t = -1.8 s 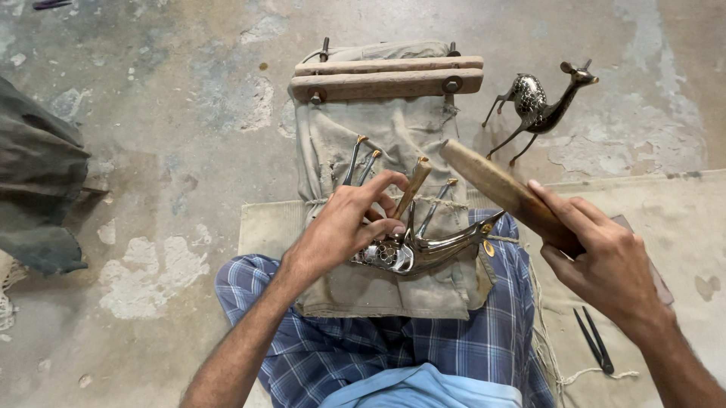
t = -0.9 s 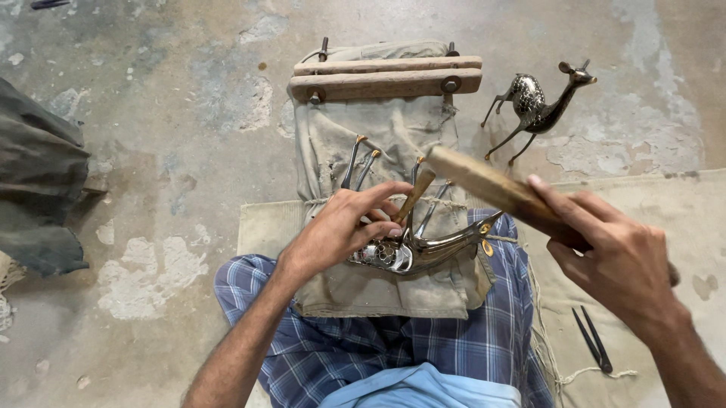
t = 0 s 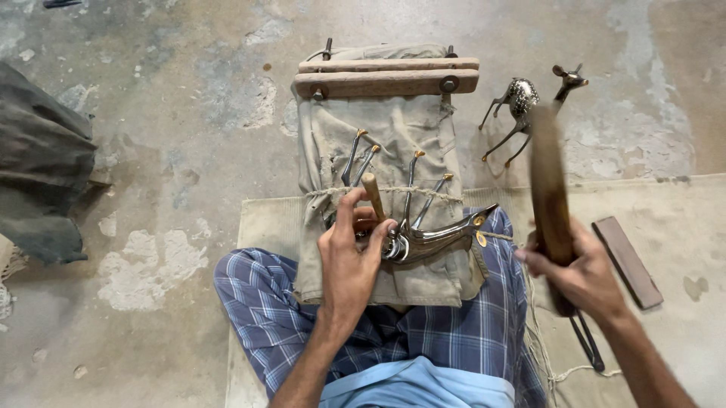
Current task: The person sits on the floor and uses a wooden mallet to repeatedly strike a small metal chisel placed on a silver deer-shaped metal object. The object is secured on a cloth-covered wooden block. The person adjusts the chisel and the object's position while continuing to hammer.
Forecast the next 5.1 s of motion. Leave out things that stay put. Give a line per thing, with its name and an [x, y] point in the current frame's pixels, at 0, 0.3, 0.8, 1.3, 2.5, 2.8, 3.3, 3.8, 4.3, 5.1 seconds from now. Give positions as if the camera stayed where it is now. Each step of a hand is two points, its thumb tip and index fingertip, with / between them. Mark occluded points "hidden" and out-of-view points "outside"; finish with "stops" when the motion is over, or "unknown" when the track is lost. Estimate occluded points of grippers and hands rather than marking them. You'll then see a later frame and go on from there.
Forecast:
long wooden mallet stick: [551, 215] [532, 182] [505, 145] [538, 156] [510, 145] [523, 152] [505, 130] [533, 138] [538, 153] [548, 211]
small chisel with brown handle: [375, 202] [369, 205] [371, 205] [385, 203] [363, 218] [371, 211] [370, 206] [382, 203] [392, 207] [422, 228]
left hand: [389, 223]/[372, 191] [387, 224]/[364, 193] [386, 223]/[365, 195] [394, 222]/[379, 185] [385, 231]/[357, 208] [392, 227]/[365, 201] [391, 226]/[365, 196] [396, 228]/[375, 192] [404, 228]/[387, 188] [413, 247]/[436, 213]
right hand: [524, 259]/[533, 228] [524, 212]/[528, 155] [507, 174]/[471, 122] [529, 176]/[485, 136] [486, 168]/[431, 137] [522, 168]/[475, 133] [512, 157]/[472, 97] [534, 158]/[481, 120] [557, 188]/[526, 125] [554, 216]/[560, 182]

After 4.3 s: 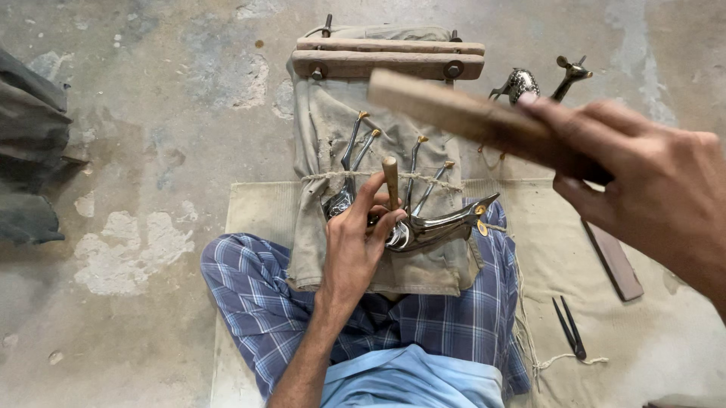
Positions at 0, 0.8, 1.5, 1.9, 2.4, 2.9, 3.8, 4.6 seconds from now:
long wooden mallet stick: [544, 141] [547, 200] [545, 151] [542, 152] [537, 148] [551, 183] [560, 173] [605, 234]
small chisel with brown handle: [392, 190] [422, 213] [401, 192] [385, 196] [378, 195] [396, 190] [410, 193] [439, 229]
left hand: [404, 212]/[389, 170] [411, 232]/[438, 198] [400, 215]/[396, 171] [395, 215]/[380, 176] [393, 215]/[372, 181] [402, 215]/[389, 172] [408, 219]/[404, 172] [409, 234]/[446, 210]
right hand: [560, 176]/[535, 111] [551, 206]/[562, 171] [557, 174]/[537, 124] [540, 168]/[485, 129] [530, 170]/[486, 129] [548, 195]/[507, 150] [564, 189]/[538, 147] [578, 230]/[620, 192]

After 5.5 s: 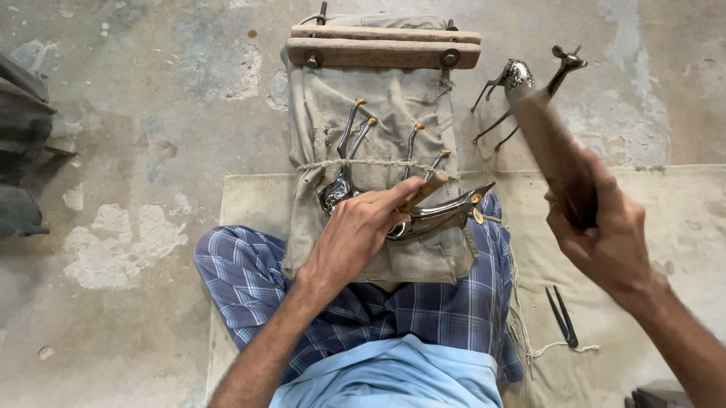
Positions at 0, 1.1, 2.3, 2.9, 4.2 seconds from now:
long wooden mallet stick: [567, 176] [477, 107] [544, 181] [563, 180] [504, 150]
small chisel with brown handle: [421, 195] [359, 195] [413, 189] [420, 197] [354, 201]
left hand: [405, 220]/[418, 178] [380, 217]/[354, 189] [404, 219]/[410, 173] [407, 224]/[419, 180] [378, 217]/[342, 189]
right hand: [556, 208]/[587, 151] [486, 129]/[427, 84] [547, 209]/[520, 159] [560, 217]/[574, 145] [516, 171]/[472, 128]

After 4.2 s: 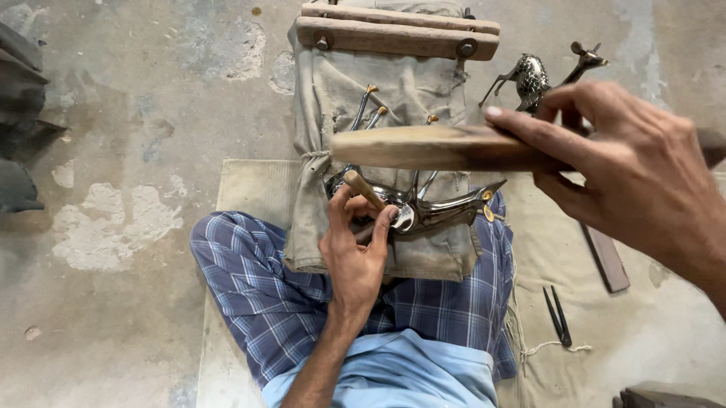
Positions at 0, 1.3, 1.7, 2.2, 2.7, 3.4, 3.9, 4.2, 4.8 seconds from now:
long wooden mallet stick: [531, 148] [542, 192] [566, 220] [544, 212] [557, 173] [529, 134] [528, 141] [532, 147] [564, 208]
small chisel with brown handle: [369, 194] [440, 197] [450, 212] [450, 204] [404, 192] [383, 185] [370, 188] [416, 183] [431, 203]
left hand: [392, 211]/[357, 181] [418, 225]/[444, 185] [414, 221]/[455, 195] [412, 217]/[450, 185] [400, 209]/[400, 170] [392, 209]/[375, 172] [390, 212]/[363, 182] [409, 212]/[410, 168] [417, 226]/[445, 183]
right hand: [540, 171]/[501, 124] [540, 209]/[518, 167] [558, 234]/[573, 199] [553, 224]/[560, 194] [552, 186]/[531, 149] [536, 166]/[504, 106] [522, 152]/[459, 122] [547, 181]/[519, 116] [570, 223]/[565, 180]

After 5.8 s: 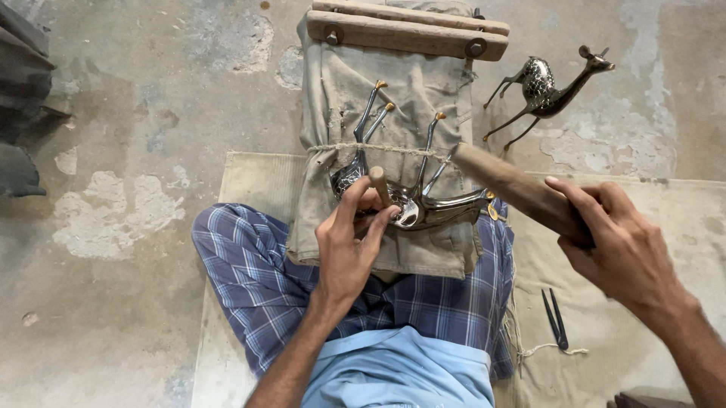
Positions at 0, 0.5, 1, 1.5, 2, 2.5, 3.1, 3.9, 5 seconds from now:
long wooden mallet stick: [551, 209] [519, 154] [517, 146] [532, 151] [544, 203] [546, 207] [553, 190] [527, 151] [546, 157]
small chisel with brown handle: [382, 192] [370, 199] [367, 196] [384, 186] [427, 197] [429, 203] [418, 195] [372, 195] [375, 193]
left hand: [394, 213]/[374, 177] [388, 215]/[358, 185] [388, 212]/[356, 180] [396, 211]/[378, 170] [407, 222]/[433, 180] [403, 217]/[441, 185] [400, 215]/[419, 177] [383, 215]/[363, 181] [382, 208]/[367, 176]
right hand: [563, 237]/[554, 177] [529, 187]/[512, 130] [507, 160]/[454, 125] [543, 184]/[524, 112] [546, 234]/[533, 183] [544, 225]/[557, 181] [553, 204]/[560, 157] [532, 160]/[481, 126] [541, 168]/[493, 136]

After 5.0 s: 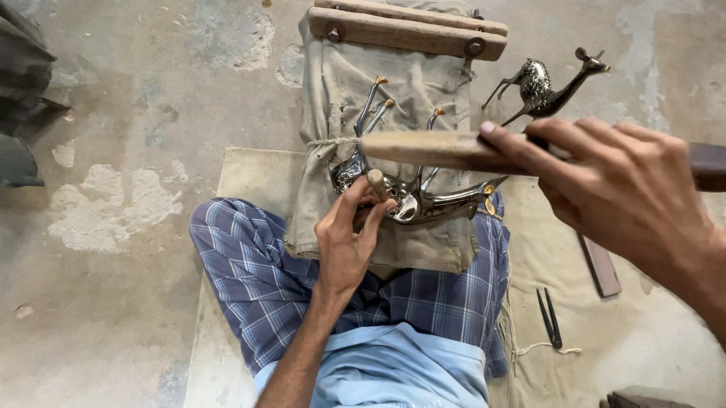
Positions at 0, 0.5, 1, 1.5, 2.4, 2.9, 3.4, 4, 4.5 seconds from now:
long wooden mallet stick: [549, 156] [550, 161] [558, 186] [544, 220] [541, 224] [543, 179] [554, 167] [517, 151] [474, 158]
small chisel with brown handle: [380, 189] [388, 190] [411, 183] [442, 205] [433, 198] [410, 184] [380, 188] [366, 190] [350, 221]
left hand: [386, 204]/[373, 172] [394, 204]/[379, 170] [403, 204]/[411, 161] [409, 218]/[447, 197] [396, 211]/[435, 184] [394, 205]/[407, 168] [379, 201]/[372, 172] [373, 206]/[357, 176] [369, 208]/[345, 193]
right hand: [544, 168]/[498, 135] [557, 174]/[515, 140] [567, 213]/[557, 160] [538, 248]/[562, 209] [535, 243]/[565, 205] [556, 196]/[548, 152] [553, 189]/[565, 118] [524, 169]/[477, 115] [486, 168]/[412, 146]

